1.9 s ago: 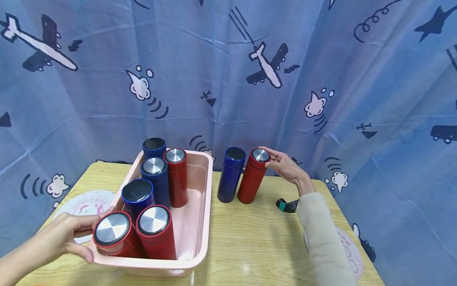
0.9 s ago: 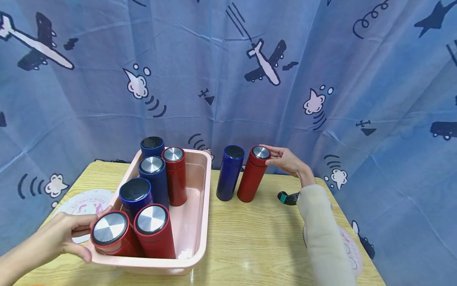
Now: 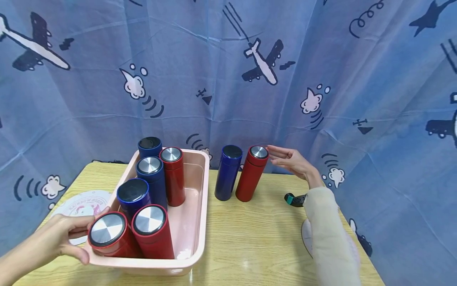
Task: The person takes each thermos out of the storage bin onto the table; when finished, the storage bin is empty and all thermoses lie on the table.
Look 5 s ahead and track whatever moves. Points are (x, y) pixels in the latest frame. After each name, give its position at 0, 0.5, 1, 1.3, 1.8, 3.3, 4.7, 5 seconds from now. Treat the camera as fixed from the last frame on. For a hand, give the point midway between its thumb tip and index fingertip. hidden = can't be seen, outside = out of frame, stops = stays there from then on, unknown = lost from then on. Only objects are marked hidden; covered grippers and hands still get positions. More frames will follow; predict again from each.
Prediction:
right hand: (277, 154) (285, 156) (287, 163) (285, 169) (271, 177) (205, 167) (182, 156) (181, 157)

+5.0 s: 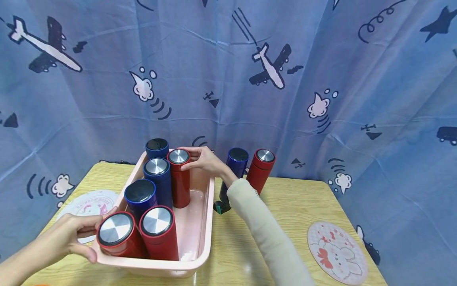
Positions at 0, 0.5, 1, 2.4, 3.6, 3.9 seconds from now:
glossy red thermos with silver lid: (180, 179) (186, 178) (188, 174) (191, 166) (213, 156) (220, 156)
right hand: (188, 159) (195, 155) (197, 151) (203, 138) (228, 123) (236, 123)

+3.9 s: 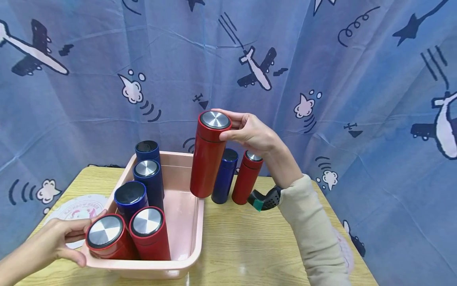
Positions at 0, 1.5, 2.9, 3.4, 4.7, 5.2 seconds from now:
glossy red thermos with silver lid: (208, 154) (243, 178) (268, 188) (274, 187) (273, 179) (272, 178)
right hand: (223, 122) (259, 155) (283, 170) (290, 170) (289, 165) (287, 161)

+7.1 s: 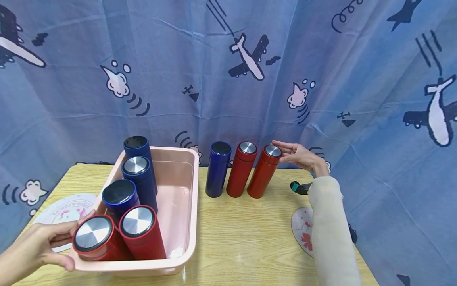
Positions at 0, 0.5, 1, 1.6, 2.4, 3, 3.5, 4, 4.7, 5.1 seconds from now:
right hand: (283, 151) (294, 149) (300, 160) (287, 171) (250, 184) (218, 201) (192, 213) (170, 217) (154, 217) (151, 219)

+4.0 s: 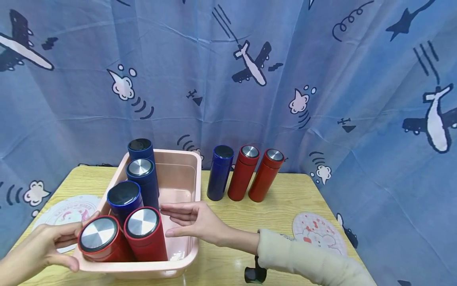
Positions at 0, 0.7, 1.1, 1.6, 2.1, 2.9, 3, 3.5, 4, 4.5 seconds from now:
matte red thermos with silver lid: (147, 237) (147, 237) (147, 237) (150, 235) (154, 234) (165, 222) (166, 218) (172, 195) (178, 181) (197, 174)
right hand: (174, 219) (158, 219) (155, 221) (160, 219) (162, 216) (173, 197) (174, 191) (182, 163) (190, 145) (211, 136)

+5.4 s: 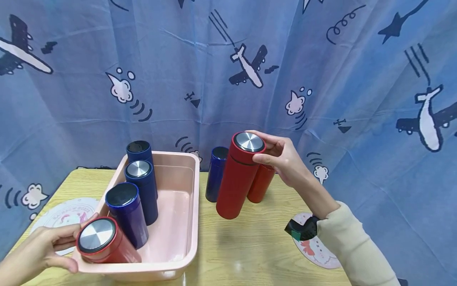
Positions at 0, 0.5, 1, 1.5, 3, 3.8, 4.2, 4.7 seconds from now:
matte red thermos with silver lid: (239, 176) (252, 188) (264, 191) (276, 193) (287, 179) stops
right hand: (256, 144) (269, 161) (282, 169) (295, 171) (304, 159) (307, 159) (316, 159) (333, 169)

